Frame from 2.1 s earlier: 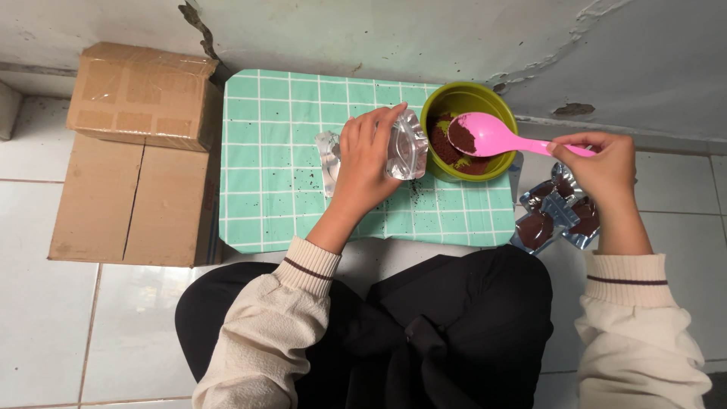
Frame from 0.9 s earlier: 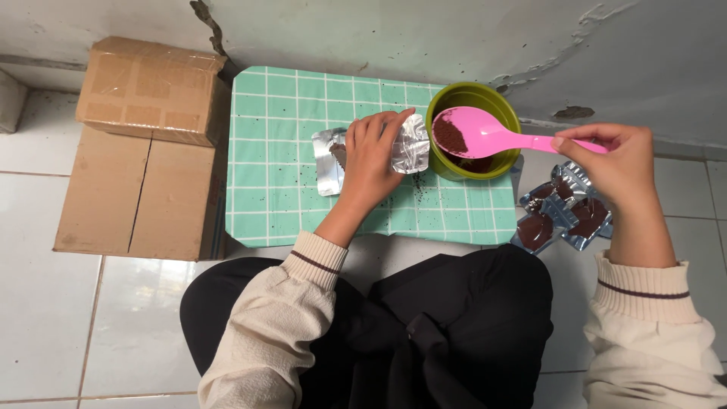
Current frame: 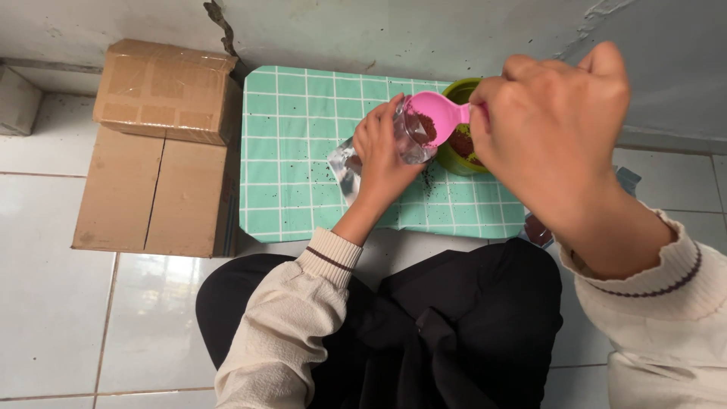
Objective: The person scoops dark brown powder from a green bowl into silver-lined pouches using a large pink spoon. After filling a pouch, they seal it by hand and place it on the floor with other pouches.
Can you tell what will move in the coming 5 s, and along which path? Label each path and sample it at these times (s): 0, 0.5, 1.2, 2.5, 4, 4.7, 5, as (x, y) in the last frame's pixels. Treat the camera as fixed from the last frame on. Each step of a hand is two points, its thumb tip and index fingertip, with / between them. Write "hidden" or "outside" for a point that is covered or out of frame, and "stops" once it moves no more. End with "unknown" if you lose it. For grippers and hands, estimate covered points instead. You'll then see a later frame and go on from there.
large pink spoon: (457, 115) (461, 125) (529, 130) (505, 153) (496, 129) (502, 134) (489, 135)
silver foil pouch: (398, 143) (403, 141) (405, 127) (402, 136) (405, 135) (416, 131) (414, 130)
left hand: (433, 152)/(402, 97) (437, 153)/(400, 94) (428, 146)/(399, 89) (418, 152)/(419, 89) (440, 147)/(402, 91) (432, 152)/(420, 86) (433, 153)/(419, 85)
right hand: (498, 93)/(501, 115) (494, 100)/(500, 123) (578, 134)/(579, 126) (539, 163)/(544, 153) (549, 127)/(548, 145) (537, 144)/(535, 141) (521, 147)/(521, 146)

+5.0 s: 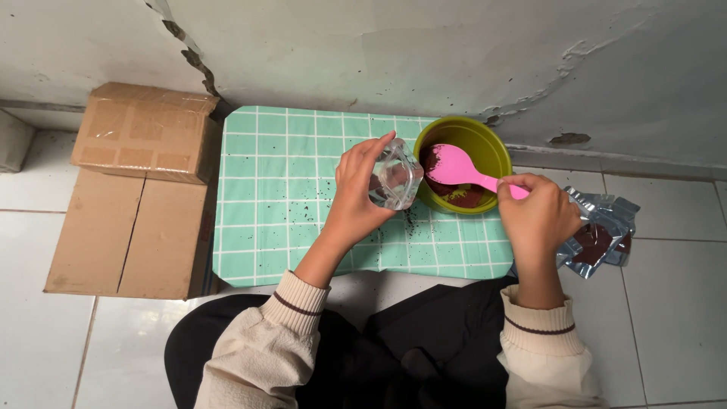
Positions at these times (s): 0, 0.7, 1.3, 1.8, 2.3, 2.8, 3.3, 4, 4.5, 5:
large pink spoon: (474, 175) (482, 187) (490, 194) (492, 195) (483, 187) (466, 186) (528, 174) (482, 185) (478, 189) (496, 189)
silver foil pouch: (391, 177) (389, 178) (380, 181) (378, 185) (383, 186) (387, 181) (380, 172) (378, 173) stops
left hand: (412, 200)/(394, 134) (408, 199)/(390, 133) (395, 197)/(391, 140) (400, 198)/(389, 145) (412, 197)/(390, 144) (417, 196)/(382, 141) (407, 193)/(375, 131) (403, 188)/(379, 130) (399, 191)/(377, 131) (399, 194)/(380, 133)
right hand: (507, 189)/(507, 187) (516, 203)/(522, 194) (527, 210)/(534, 201) (535, 207)/(536, 203) (531, 191)/(530, 196) (515, 184)/(505, 202) (577, 185)/(578, 182) (518, 189)/(512, 192) (512, 192)/(509, 194) (535, 202)/(533, 197)

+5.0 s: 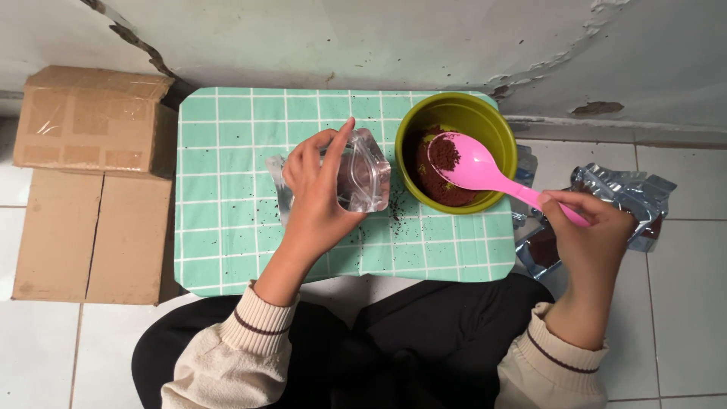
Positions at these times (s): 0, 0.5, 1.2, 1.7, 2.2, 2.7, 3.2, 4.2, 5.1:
large pink spoon: (501, 182) (510, 185) (482, 194) (470, 181) (426, 200) (547, 153) (499, 170) (504, 172) (504, 180)
left hand: (381, 193)/(352, 124) (384, 197)/(361, 132) (398, 199)/(370, 137) (401, 197)/(363, 131) (399, 192)/(344, 127) (393, 189)/(335, 117) (383, 207)/(347, 119) (388, 202)/(355, 125) (388, 196)/(371, 135)
right hand: (547, 199)/(545, 193) (555, 208)/(557, 198) (536, 202)/(534, 203) (528, 174)/(523, 184) (481, 204)/(472, 248) (608, 172)/(613, 163) (537, 171)/(540, 170) (548, 186)/(547, 182) (566, 187)/(568, 186)

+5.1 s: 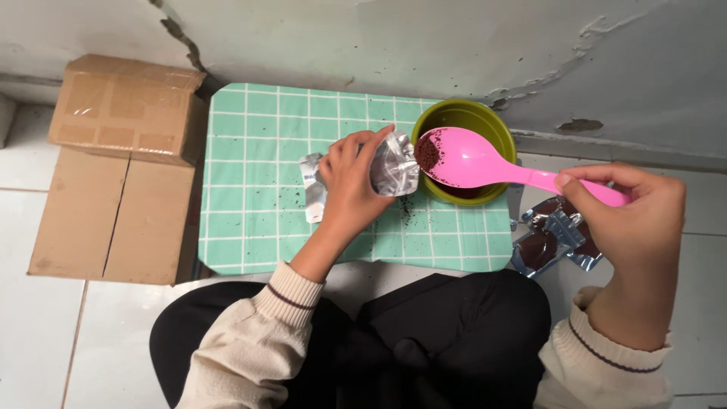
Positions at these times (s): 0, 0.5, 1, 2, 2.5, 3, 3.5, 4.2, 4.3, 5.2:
large pink spoon: (509, 172) (476, 165) (488, 169) (498, 174) (478, 177) (498, 169) (511, 175) (508, 178) (503, 180) (492, 182)
silver foil pouch: (375, 170) (380, 163) (386, 167) (384, 161) (389, 164) (390, 166) (397, 167) (383, 175) (383, 176) (398, 173)
left hand: (401, 187)/(391, 130) (418, 183)/(383, 116) (425, 190)/(389, 119) (409, 189)/(390, 115) (414, 197)/(393, 115) (413, 199)/(395, 116) (415, 196)/(396, 122) (391, 196)/(399, 133) (395, 195)/(400, 133) (435, 191)/(396, 127)
right hand: (562, 176)/(564, 176) (526, 158)/(521, 176) (540, 161)/(538, 167) (536, 173)/(537, 178) (514, 180)/(517, 178) (533, 176)/(535, 175) (549, 182)/(549, 181) (557, 182)/(559, 180) (551, 182)/(552, 181) (547, 179)/(540, 195)

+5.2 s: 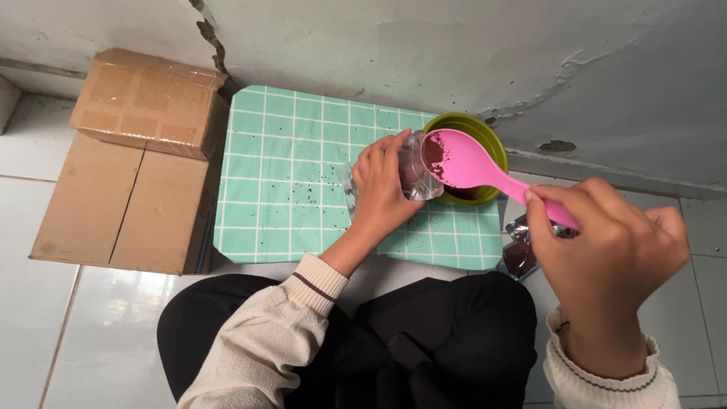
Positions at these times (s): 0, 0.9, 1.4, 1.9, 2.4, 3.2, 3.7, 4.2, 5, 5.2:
large pink spoon: (498, 177) (484, 180) (469, 182) (482, 183) (496, 179) (462, 181) (496, 173) (505, 172) (470, 172) (468, 177)
silver foil pouch: (407, 173) (398, 159) (407, 168) (400, 167) (390, 168) (397, 168) (398, 163) (360, 131) (387, 151) (392, 152)
left hand: (439, 191)/(407, 132) (427, 189)/(394, 120) (428, 196)/(409, 127) (401, 188)/(405, 128) (421, 207)/(399, 131) (436, 198)/(400, 129) (435, 199)/(399, 126) (385, 164)/(350, 97) (415, 190)/(383, 117) (418, 194)/(388, 117)
right hand: (545, 175)/(539, 189) (513, 192)/(514, 191) (496, 194)/(498, 192) (512, 200)/(516, 193) (535, 193)/(536, 190) (500, 189)/(487, 213) (541, 180)/(544, 180) (541, 183)/(539, 179) (495, 182)/(497, 180) (499, 187)/(499, 184)

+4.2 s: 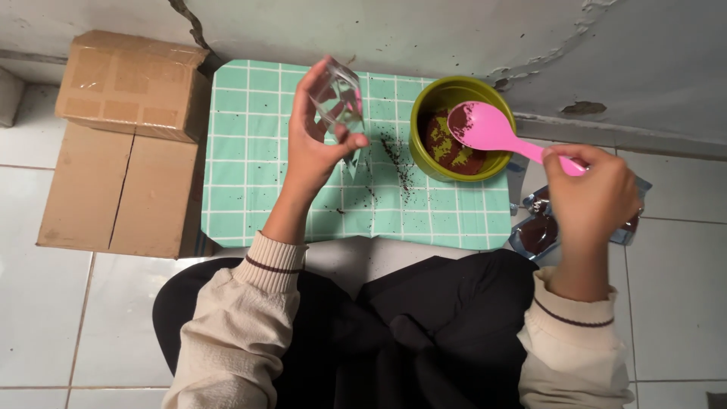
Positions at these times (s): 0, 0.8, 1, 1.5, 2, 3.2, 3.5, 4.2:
large pink spoon: (513, 142) (475, 144) (472, 149) (491, 154) (515, 147) (528, 115) (558, 118) (475, 148)
silver foil pouch: (338, 105) (373, 125) (379, 126) (386, 137) (388, 142) (420, 129) (416, 119) (415, 142)
left hand: (367, 141)/(327, 66) (405, 168)/(368, 87) (409, 171)/(373, 87) (410, 164)/(392, 94) (400, 168)/(404, 104) (456, 146)/(421, 88) (447, 154)/(410, 83) (446, 183)/(409, 97)
right hand: (555, 153)/(552, 149) (503, 154)/(505, 152) (507, 159)/(507, 156) (529, 171)/(532, 162) (556, 159)/(557, 153) (588, 105)/(590, 107) (608, 130)/(608, 124) (506, 152)/(508, 152)

